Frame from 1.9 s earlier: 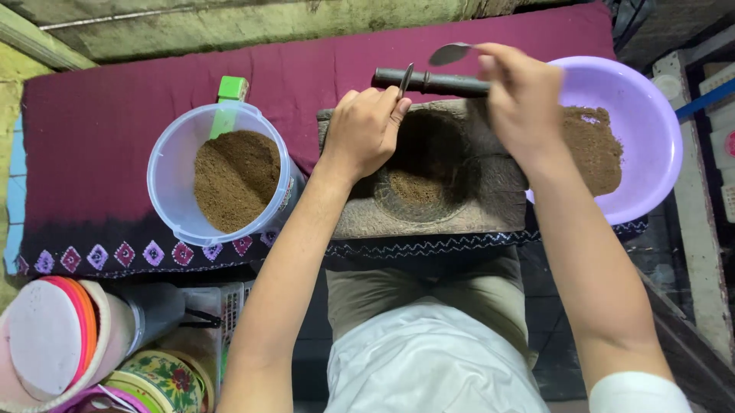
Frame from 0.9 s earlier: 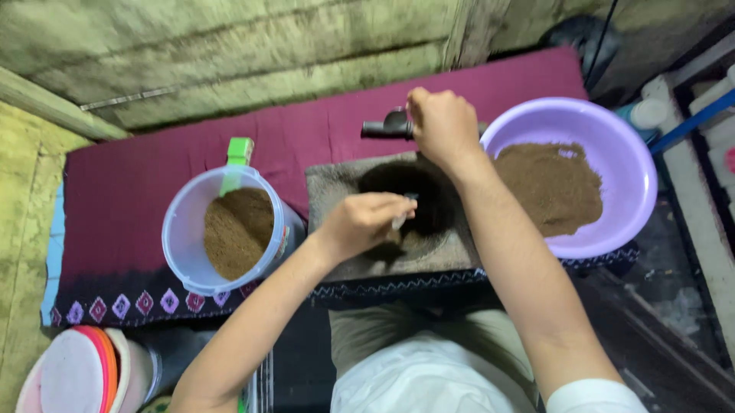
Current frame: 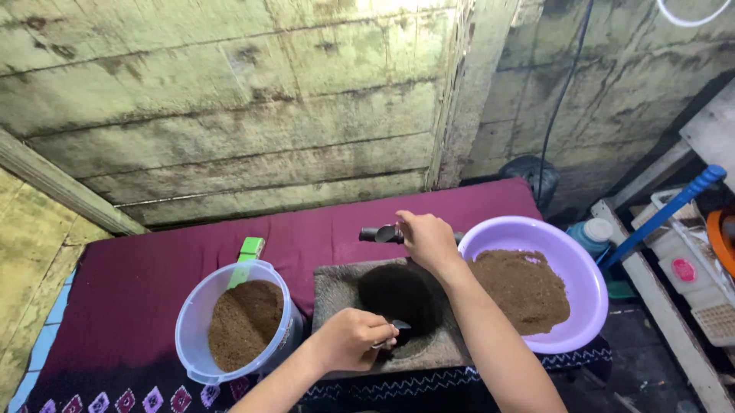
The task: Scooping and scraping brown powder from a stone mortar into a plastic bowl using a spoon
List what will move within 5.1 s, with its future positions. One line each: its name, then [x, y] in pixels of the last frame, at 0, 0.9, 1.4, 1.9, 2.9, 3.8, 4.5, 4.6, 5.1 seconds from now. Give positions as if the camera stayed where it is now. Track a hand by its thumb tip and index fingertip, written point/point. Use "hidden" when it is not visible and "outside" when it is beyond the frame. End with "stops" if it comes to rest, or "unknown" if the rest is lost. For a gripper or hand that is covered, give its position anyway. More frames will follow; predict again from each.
small metal spoon: [390, 333] [391, 330] [388, 322] [394, 328] [373, 314] [377, 326] [391, 337] [382, 321] [387, 321]
left hand: [388, 339]/[388, 340] [378, 341]/[394, 334] [373, 334]/[390, 329] [393, 335]/[404, 331] [354, 333]/[382, 309] [376, 342]/[378, 333] [391, 344]/[384, 349] [382, 325]/[378, 330] [387, 343]/[388, 332]

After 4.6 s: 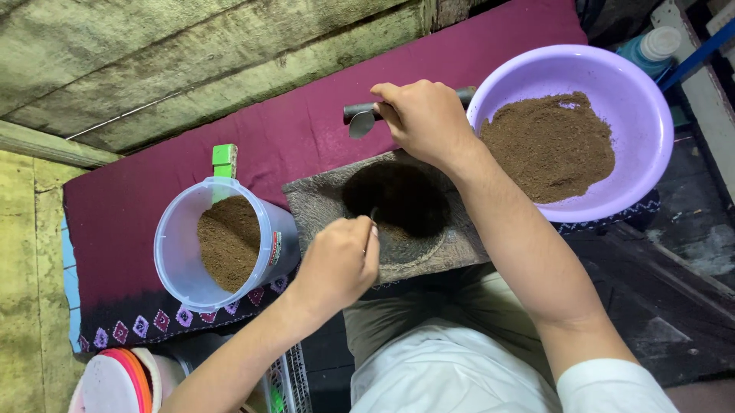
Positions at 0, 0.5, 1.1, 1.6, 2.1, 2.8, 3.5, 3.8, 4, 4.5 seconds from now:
small metal spoon: [372, 227] [379, 224] [388, 224] [386, 224] [387, 240] [376, 237] [373, 230] [376, 246] [380, 227] [390, 233]
left hand: [372, 232]/[369, 236] [383, 249]/[383, 236] [385, 243]/[399, 218] [372, 239]/[398, 210] [386, 246]/[399, 235] [382, 246]/[388, 232] [379, 241]/[382, 225] [357, 269]/[378, 246] [380, 238]/[391, 216] [397, 246]/[402, 223]

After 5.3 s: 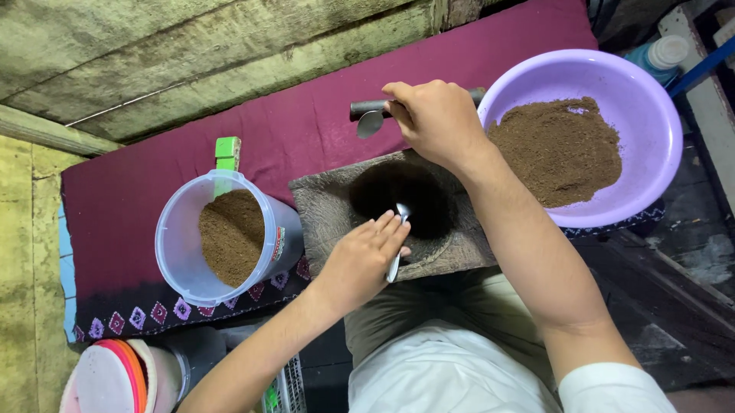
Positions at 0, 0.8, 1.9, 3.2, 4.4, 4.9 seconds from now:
metal spoon: [374, 119] [373, 121] [373, 121] [374, 121] [375, 121] [367, 88]
small metal spoon: [399, 239] [385, 248] [392, 239] [394, 238] [398, 246] [365, 210]
left hand: [410, 251]/[410, 224] [383, 264]/[396, 242] [401, 241]/[401, 215] [391, 259]/[404, 225] [405, 262]/[403, 247] [371, 189]/[367, 196]
right hand: [395, 105]/[387, 90] [391, 106]/[388, 96] [390, 105]/[387, 94] [391, 104]/[387, 95] [389, 105]/[387, 93] [391, 85]/[385, 72]

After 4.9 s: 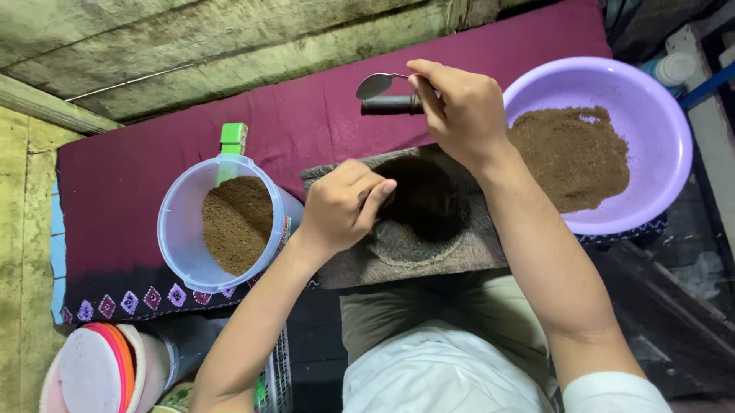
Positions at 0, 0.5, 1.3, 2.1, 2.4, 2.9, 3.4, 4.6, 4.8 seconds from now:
metal spoon: [390, 80] [397, 29] [414, 191] [419, 199] [408, 198] [419, 200] [420, 218] [587, 172] [593, 169]
small metal spoon: [380, 203] [371, 168] [359, 120] [361, 132] [360, 132] [353, 194] [350, 194] [363, 161] [364, 167]
left hand: [389, 182]/[383, 189] [375, 131]/[360, 148] [365, 126]/[357, 140] [372, 137]/[359, 142] [372, 137]/[359, 142] [370, 130]/[359, 137] [370, 128]/[358, 139] [369, 125]/[355, 146] [368, 125]/[354, 149]
right hand: [414, 79]/[410, 65] [451, 41]/[439, 33] [438, 208]/[432, 197] [447, 211]/[424, 193] [441, 203]/[420, 192] [459, 208]/[442, 198] [461, 221]/[451, 214] [619, 186]/[605, 183] [628, 183]/[613, 181]

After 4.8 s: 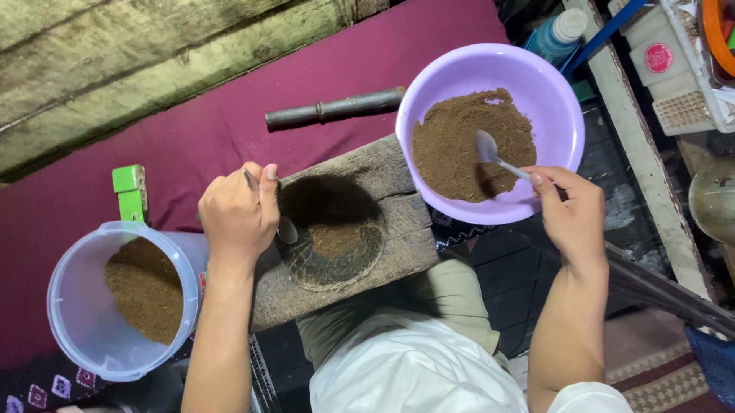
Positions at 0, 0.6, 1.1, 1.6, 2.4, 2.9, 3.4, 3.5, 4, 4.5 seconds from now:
metal spoon: [503, 163] [357, 255] [337, 216] [307, 249] [329, 223] [352, 213] [345, 236] [342, 245] [352, 252] [420, 210]
small metal spoon: [273, 212] [270, 242] [265, 244] [264, 247] [266, 249] [267, 248] [266, 252] [265, 251] [273, 247] [278, 225]
left hand: [266, 168]/[259, 194] [266, 170]/[262, 191] [259, 167]/[259, 172] [260, 168]/[258, 174] [259, 171]/[258, 183] [261, 170]/[260, 181] [264, 175]/[260, 184] [266, 175]/[260, 184] [268, 174]/[263, 187] [270, 167]/[266, 188]
right hand: [535, 174]/[522, 172] [382, 260]/[373, 249] [365, 223]/[353, 212] [349, 275]/[319, 254] [382, 235]/[344, 215] [404, 227]/[370, 206] [377, 238]/[376, 234] [368, 238]/[372, 235] [368, 253]/[371, 235] [439, 219]/[449, 209]

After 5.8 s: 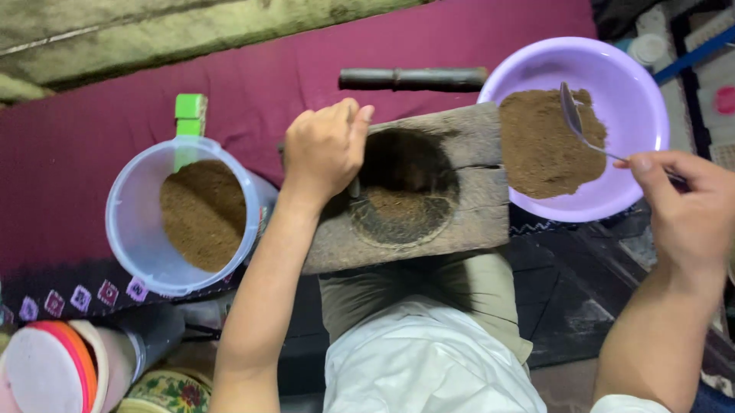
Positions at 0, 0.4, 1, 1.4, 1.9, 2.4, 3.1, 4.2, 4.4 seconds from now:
metal spoon: [588, 140] [424, 178] [392, 170] [410, 186] [413, 187] [424, 180] [416, 197] [485, 188] [612, 134]
small metal spoon: [355, 184] [345, 189] [339, 190] [339, 191] [339, 192] [339, 195] [340, 198] [360, 186] [363, 176]
right hand: [635, 153]/[626, 159] [456, 187]/[474, 191] [428, 186]/[433, 184] [465, 191]/[433, 177] [464, 193]/[434, 176] [473, 205]/[452, 174] [446, 201]/[457, 204] [511, 211]/[510, 193] [622, 156]/[626, 141]

